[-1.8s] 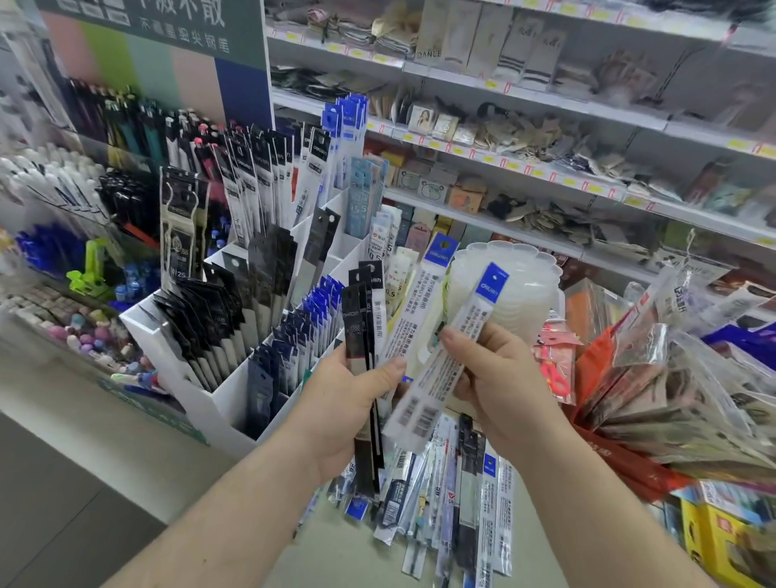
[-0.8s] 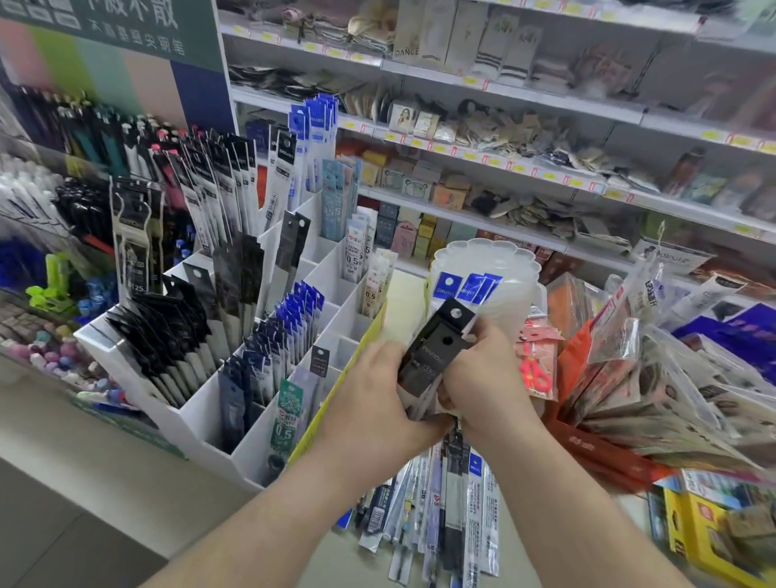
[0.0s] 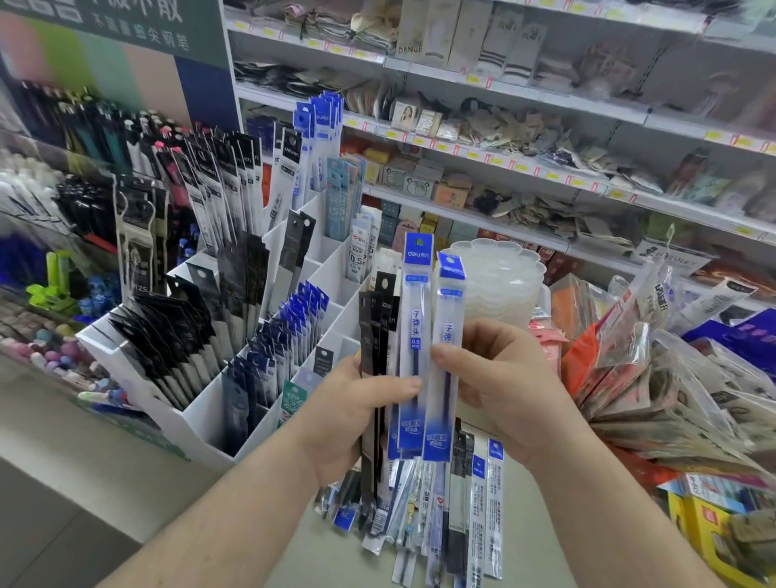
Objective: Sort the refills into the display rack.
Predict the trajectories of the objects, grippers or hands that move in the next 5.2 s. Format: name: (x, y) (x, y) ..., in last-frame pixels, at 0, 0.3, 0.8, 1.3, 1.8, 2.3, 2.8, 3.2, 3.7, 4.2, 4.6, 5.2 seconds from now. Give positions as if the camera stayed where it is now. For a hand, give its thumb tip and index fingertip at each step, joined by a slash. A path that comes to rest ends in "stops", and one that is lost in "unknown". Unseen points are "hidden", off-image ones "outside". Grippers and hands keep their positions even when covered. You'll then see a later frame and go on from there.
bunch of blue-topped refill packs: (429, 352) (426, 355) (424, 355) (395, 360) (356, 327) (368, 111) (326, 116) (339, 128) (317, 137) (310, 125) stops
bunch of black refill packs: (376, 370) (365, 371) (349, 380) (349, 371) (329, 331) (262, 268) (251, 271) (247, 277) (258, 280) (299, 338) (313, 367) (332, 375)
white refill pack with black top: hidden hidden hidden hidden hidden hidden hidden hidden hidden (319, 317) (352, 350) (358, 359)
left hand: (426, 393)/(437, 369) (418, 379)/(421, 365) (404, 372)/(398, 387) (404, 384)/(404, 382) (379, 344)/(377, 355) (302, 243)/(310, 238) (293, 251)/(303, 254) (289, 254)/(289, 270) (301, 260)/(302, 270) (336, 315)/(360, 300) (346, 333)/(400, 326) (369, 346)/(392, 352)
right hand: (427, 346)/(429, 346) (422, 357)/(416, 348) (417, 352)/(408, 345) (382, 366)/(382, 349) (349, 333)/(354, 334) (357, 128)/(358, 124) (316, 129)/(312, 139) (331, 141)/(330, 152) (305, 203)/(310, 206) (312, 231)/(332, 279) (344, 292)/(340, 319) (352, 296)/(358, 320)

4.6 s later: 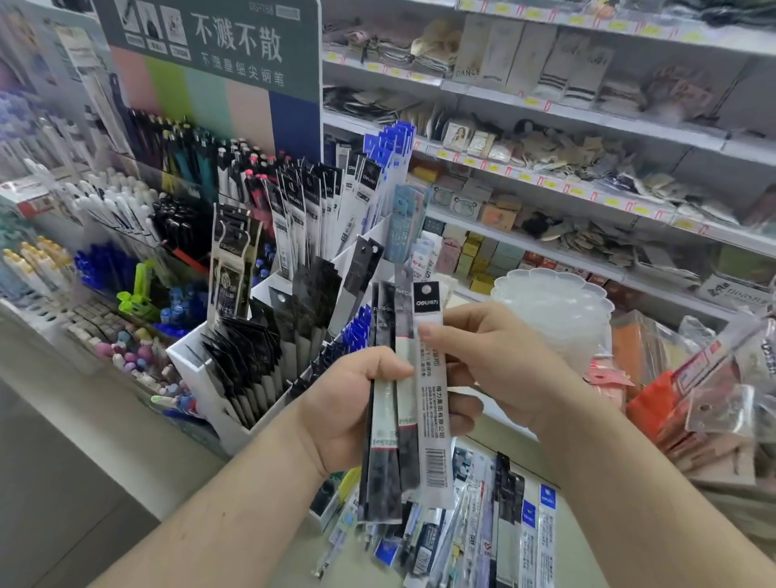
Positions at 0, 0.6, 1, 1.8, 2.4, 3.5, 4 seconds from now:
bunch of black refill packs: (388, 406) (399, 410) (399, 413) (381, 410) (315, 298) (373, 379) (393, 401)
white refill pack with black top: (432, 394) (430, 399) (413, 414) (426, 395) (395, 169) (350, 204) (350, 204)
left hand: (423, 374)/(478, 371) (438, 385)/(462, 393) (445, 353)/(453, 403) (410, 382)/(437, 386) (332, 304)/(357, 292) (374, 319)/(426, 325) (396, 338)/(428, 389)
right hand: (416, 327)/(411, 355) (423, 330)/(425, 354) (413, 351)/(416, 326) (447, 333)/(444, 352) (403, 142)/(404, 178) (401, 308)/(422, 318) (385, 360)/(402, 368)

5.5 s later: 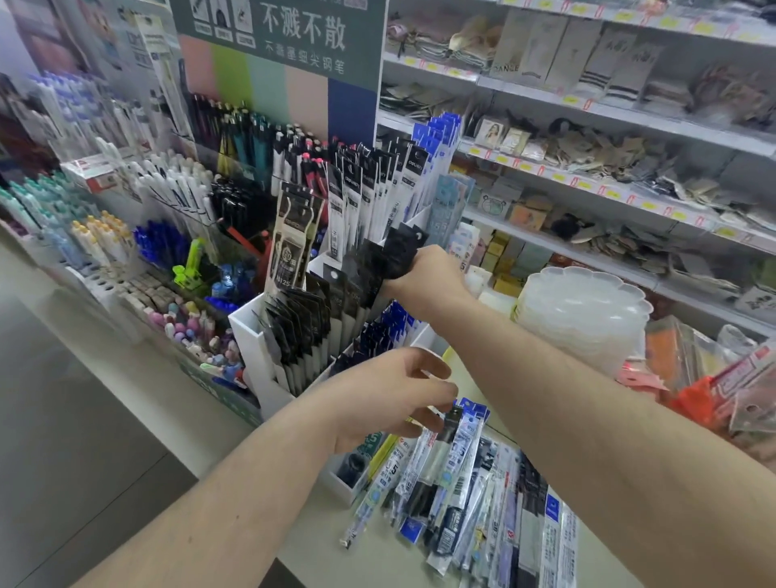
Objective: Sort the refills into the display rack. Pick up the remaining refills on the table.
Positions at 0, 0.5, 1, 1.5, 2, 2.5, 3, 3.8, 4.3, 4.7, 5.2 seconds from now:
bundle of assorted pastel refill packs: (509, 521) (509, 521) (525, 539) (546, 560) (575, 565) (629, 473) (603, 511) (565, 402) (484, 372) (476, 363) (482, 369)
pair of black refill packs: hidden hidden hidden hidden hidden hidden hidden hidden (507, 388) (493, 381) (510, 374)
left hand: (455, 388)/(454, 375) (468, 457)/(461, 426) (470, 519)/(438, 442) (461, 508)/(440, 441) (489, 508)/(486, 462) (577, 557)/(583, 477) (557, 560)/(576, 488) (540, 455)/(540, 407) (474, 421)/(493, 389) (485, 414)/(489, 380) (484, 421)/(485, 372)
right hand: (375, 283)/(395, 293) (502, 384)/(506, 393) (474, 498)/(570, 507) (518, 529)/(552, 520) (546, 532)/(559, 518) (568, 467)/(600, 436) (536, 512)/(581, 488) (495, 393)/(501, 389) (512, 377)/(507, 379) (488, 361)/(478, 364) (483, 387)/(489, 374)

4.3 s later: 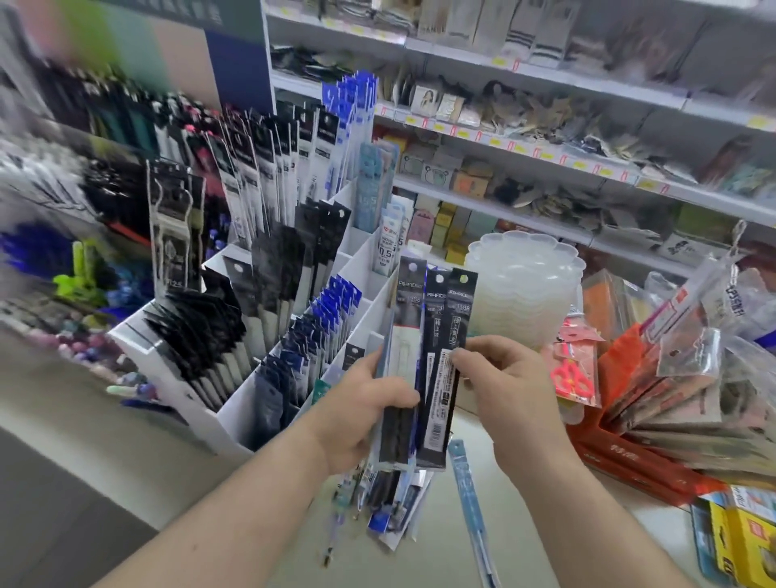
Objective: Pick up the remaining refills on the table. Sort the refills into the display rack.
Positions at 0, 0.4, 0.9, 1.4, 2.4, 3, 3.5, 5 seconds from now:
bundle of assorted pastel refill packs: (398, 364) (390, 355) (389, 359) (378, 381) (266, 369) (330, 395) (348, 395) (334, 389)
pair of black refill packs: (444, 367) (430, 361) (448, 350) (432, 390) (316, 242) (330, 240) stops
black and grey refill pack: hidden hidden (413, 352) (394, 382) (301, 356) (371, 385) (407, 383) (435, 372)
left hand: (415, 405)/(434, 368) (428, 395)/(429, 358) (428, 403)/(424, 352) (429, 425)/(414, 376) (336, 393)/(302, 361) (388, 423)/(374, 367) (399, 425)/(376, 370) (394, 396)/(377, 353)
right hand: (451, 354)/(445, 356) (424, 340)/(414, 345) (424, 367)/(429, 353) (424, 370)/(431, 374) (297, 276)/(316, 290) (340, 378)/(344, 376) (376, 363)/(366, 365) (392, 359)/(384, 359)

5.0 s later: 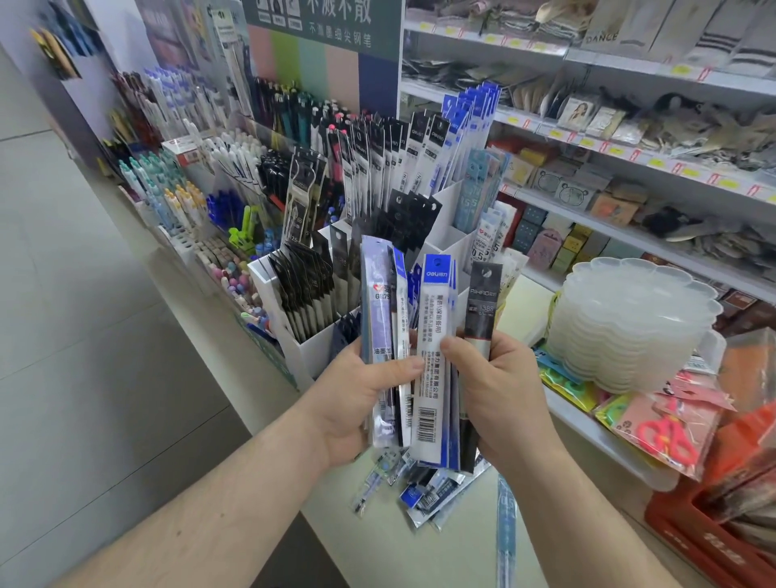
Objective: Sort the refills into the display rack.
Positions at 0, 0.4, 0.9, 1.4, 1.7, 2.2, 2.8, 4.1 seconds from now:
bundle of assorted pastel refill packs: (381, 342) (395, 324) (372, 331) (384, 311) (370, 290) (372, 262) (369, 264) (370, 315)
black and grey refill pack: (477, 358) (479, 351) (475, 349) (472, 321) (544, 236) (538, 103) (445, 145) (451, 306)
few blue-topped refill packs: (434, 360) (445, 351) (430, 349) (420, 342) (484, 243) (494, 129) (468, 121) (459, 117)
left hand: (433, 367)/(432, 332) (443, 369)/(430, 335) (422, 356)/(417, 322) (424, 363)/(421, 318) (411, 323)/(399, 305) (415, 296)/(398, 283) (409, 303)/(394, 289) (399, 335)/(411, 314)
right hand: (441, 338)/(431, 332) (447, 332)/(438, 342) (444, 328)/(434, 335) (423, 305)/(430, 325) (488, 227)/(506, 241) (490, 115)/(491, 135) (430, 158)/(438, 173) (404, 305)/(404, 307)

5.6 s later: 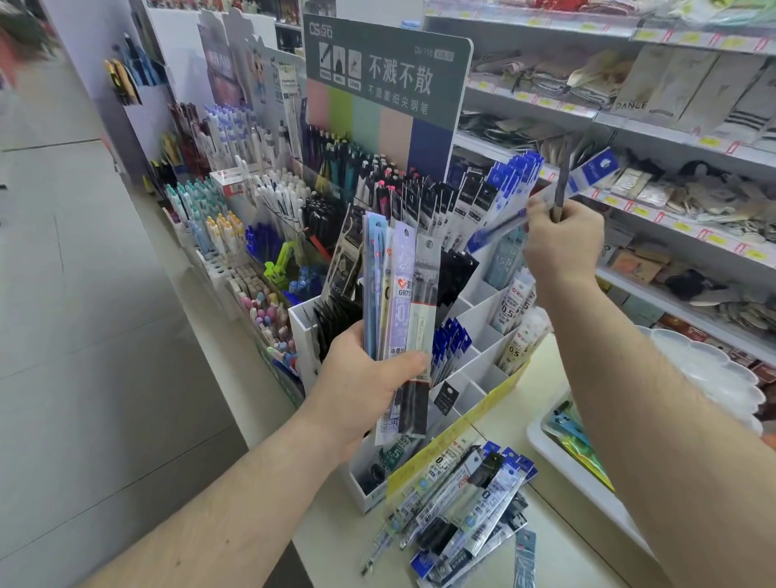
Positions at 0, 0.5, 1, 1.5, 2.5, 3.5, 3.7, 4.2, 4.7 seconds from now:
bundle of assorted pastel refill packs: (388, 321) (384, 323) (388, 328) (391, 334) (430, 353) (367, 340) (368, 341) (391, 368) (418, 392)
black and grey refill pack: (561, 188) (552, 191) (483, 220) (523, 291) (477, 376) (486, 286) (457, 292) (451, 285) (451, 285)
single blue-topped refill pack: (542, 200) (539, 198) (514, 193) (515, 188) hidden hidden hidden hidden hidden
black and grey refill pack: (421, 333) (414, 333) (419, 339) (424, 347) (458, 378) (481, 288) (453, 294) (446, 284) (446, 284)
left hand: (426, 353)/(415, 324) (421, 351)/(413, 323) (423, 359)/(415, 331) (426, 365)/(420, 338) (461, 399)/(455, 366) (403, 371)/(390, 355) (404, 372)/(391, 353) (431, 396)/(416, 382) (429, 431)/(440, 399)
right hand: (533, 191)/(529, 223) (533, 191)/(527, 221) (483, 229)/(483, 246) (524, 245)/(503, 264) (483, 332)/(459, 344) (496, 258)/(493, 281) (465, 267)/(463, 290) (437, 313)/(441, 325) (424, 373)/(432, 377)

